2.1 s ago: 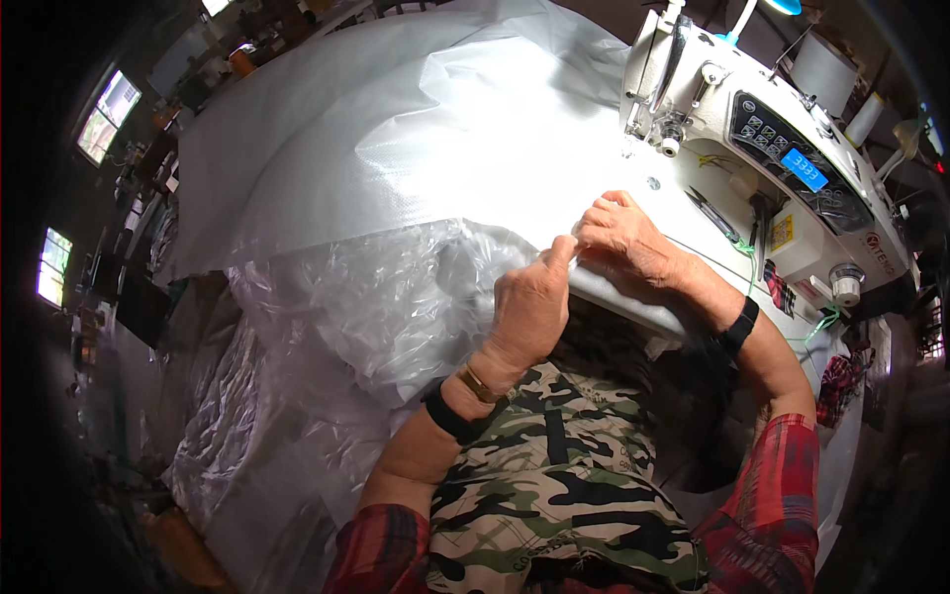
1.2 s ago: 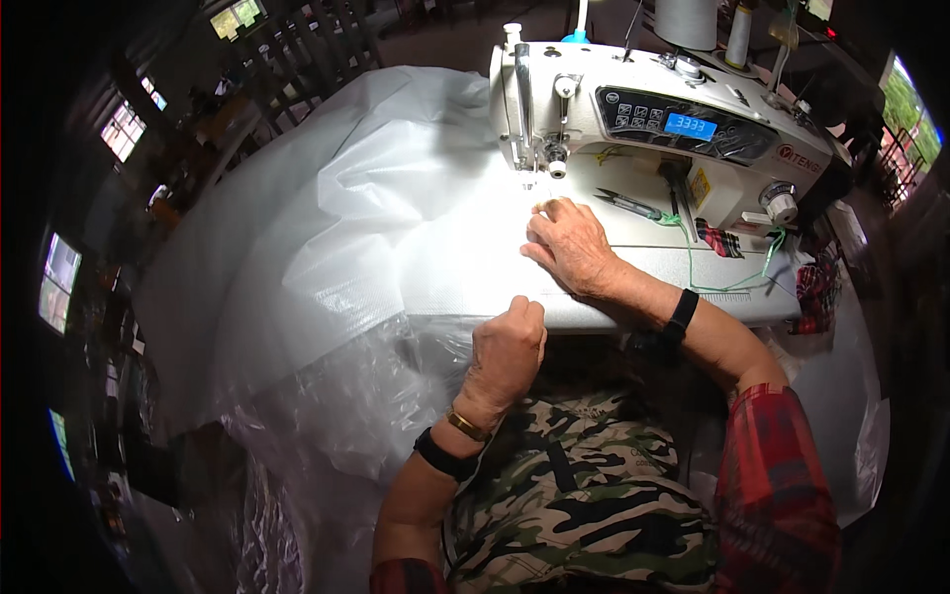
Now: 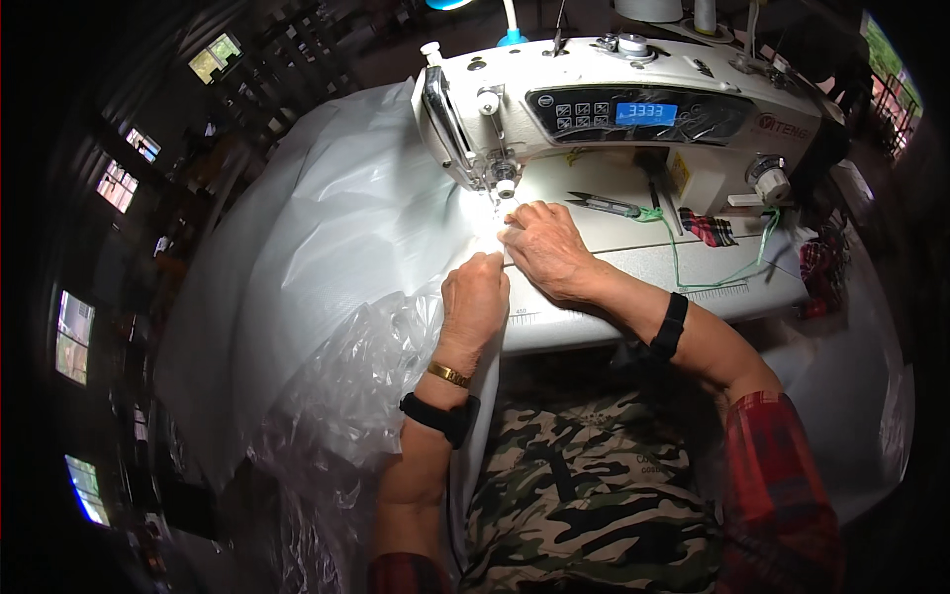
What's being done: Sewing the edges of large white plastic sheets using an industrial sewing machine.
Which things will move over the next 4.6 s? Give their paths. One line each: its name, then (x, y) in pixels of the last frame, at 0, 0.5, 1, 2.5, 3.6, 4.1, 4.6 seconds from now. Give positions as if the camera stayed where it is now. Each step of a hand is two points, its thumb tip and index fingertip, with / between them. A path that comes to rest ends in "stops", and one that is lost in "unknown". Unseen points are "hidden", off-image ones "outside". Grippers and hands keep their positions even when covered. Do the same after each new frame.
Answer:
large white plastic sheet with clear liner: (334, 275) (335, 271) (316, 291) (306, 318) (378, 377) (358, 395) (363, 383)
left hand: (501, 272)/(501, 263) (501, 253)/(496, 258) (497, 255)/(497, 254) (237, 265)/(219, 263) (344, 464)/(342, 469) (560, 563)/(560, 524) (323, 473)/(318, 457)
right hand: (512, 246)/(505, 240) (509, 245)/(506, 235) (507, 247)/(502, 235) (525, 248)/(513, 227) (531, 258)/(518, 233) (437, 414)/(434, 404) (496, 411)/(498, 408)

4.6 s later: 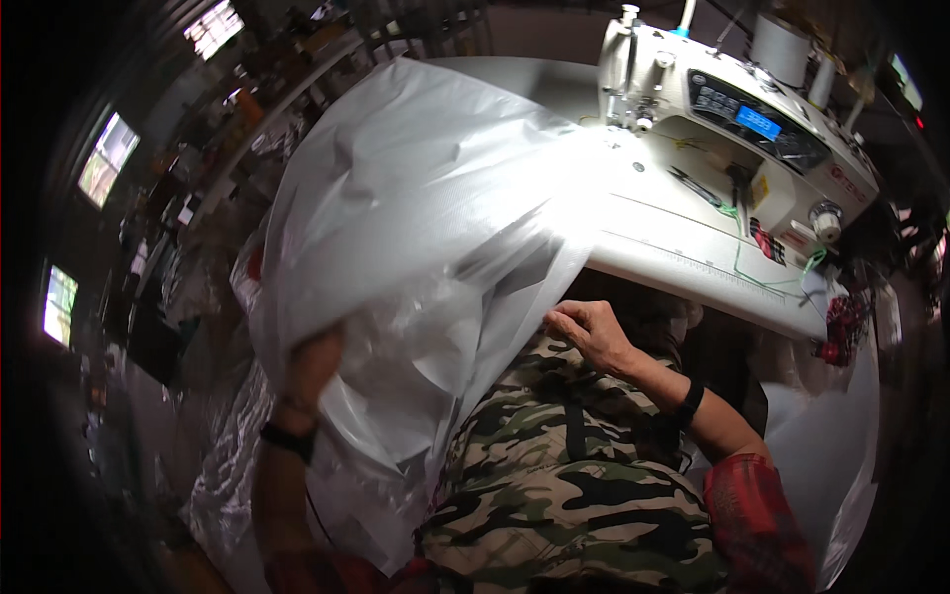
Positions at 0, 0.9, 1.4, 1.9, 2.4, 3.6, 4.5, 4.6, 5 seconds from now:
large white plastic sheet with clear liner: (423, 252) (438, 277) (432, 279) (454, 243) (424, 250) (371, 232) (427, 260) (433, 257) (436, 259)
left hand: (330, 334)/(333, 316) (336, 287)/(333, 281) (370, 369)/(357, 369) (530, 384)/(533, 376) (483, 343)/(476, 305) (309, 336)/(299, 326) (535, 449)/(565, 433) (505, 403)/(532, 384) (497, 304)/(510, 266)
right hand: (544, 318)/(542, 320) (668, 374)/(671, 374) (525, 319)/(527, 309) (376, 258)/(374, 257) (507, 268)/(509, 253) (472, 249)/(471, 227) (557, 309)/(554, 299) (567, 313)/(572, 295) (556, 349)/(559, 342)

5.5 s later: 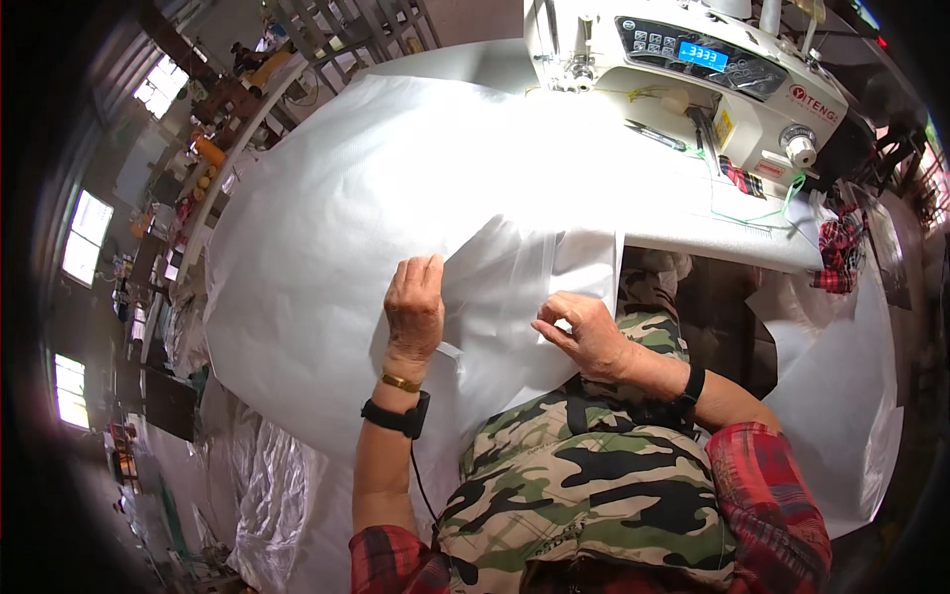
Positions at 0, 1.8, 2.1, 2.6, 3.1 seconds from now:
large white plastic sheet with clear liner: (416, 245) (364, 251) (386, 247) (407, 249) (400, 249)
left hand: (429, 274)/(440, 253) (529, 285)/(541, 292) (523, 279)/(534, 285) (512, 274)/(520, 285) (509, 266)/(518, 283)
right hand: (535, 328)/(548, 323) (557, 278)/(561, 259) (541, 267)/(530, 277) (516, 286)/(508, 297) (593, 305)/(612, 307)

